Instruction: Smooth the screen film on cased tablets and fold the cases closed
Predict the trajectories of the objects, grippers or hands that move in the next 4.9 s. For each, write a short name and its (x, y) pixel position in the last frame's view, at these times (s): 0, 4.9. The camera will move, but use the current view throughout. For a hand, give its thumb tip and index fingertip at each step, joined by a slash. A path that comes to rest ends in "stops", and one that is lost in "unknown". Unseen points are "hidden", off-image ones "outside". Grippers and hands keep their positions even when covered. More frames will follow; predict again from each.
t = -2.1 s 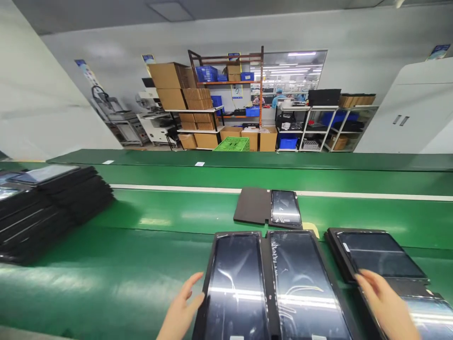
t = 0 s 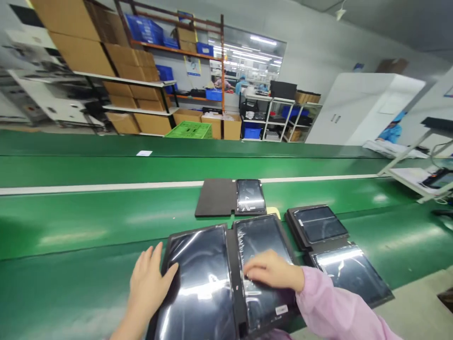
tablet with screen film: (198, 286) (219, 264)
tablet with screen film: (265, 267) (217, 245)
right hand: (248, 272)/(242, 274) (250, 263)/(245, 254)

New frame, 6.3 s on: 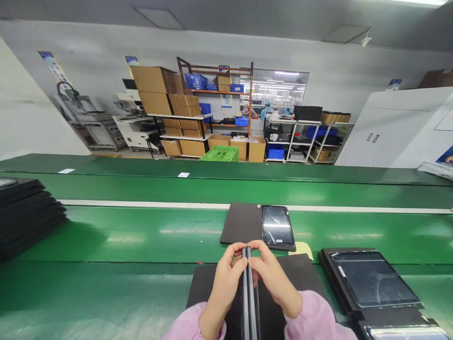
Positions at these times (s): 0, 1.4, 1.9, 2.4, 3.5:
tablet with screen film: (245, 296) (246, 335) outside (254, 337) (244, 312)
tablet with screen film: (252, 296) (253, 335) outside (263, 338) (252, 311)
left hand: (246, 258)/(245, 249) outside/(239, 292) (243, 302)/(252, 262) (238, 261)/(253, 243) unknown
right hand: (250, 261)/(247, 250) outside/(253, 309) (263, 285)/(254, 253) (255, 257)/(246, 239) (266, 304)/(258, 270)

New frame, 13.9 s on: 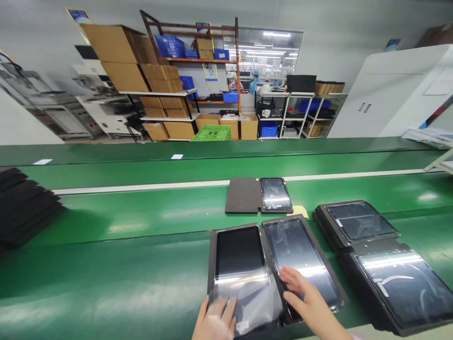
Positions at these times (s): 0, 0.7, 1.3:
left hand: (233, 303)/(241, 287) (302, 330)/(297, 307) (301, 296)/(298, 288)
right hand: (285, 294)/(280, 274) (350, 288)/(345, 273) (321, 245)/(314, 241)

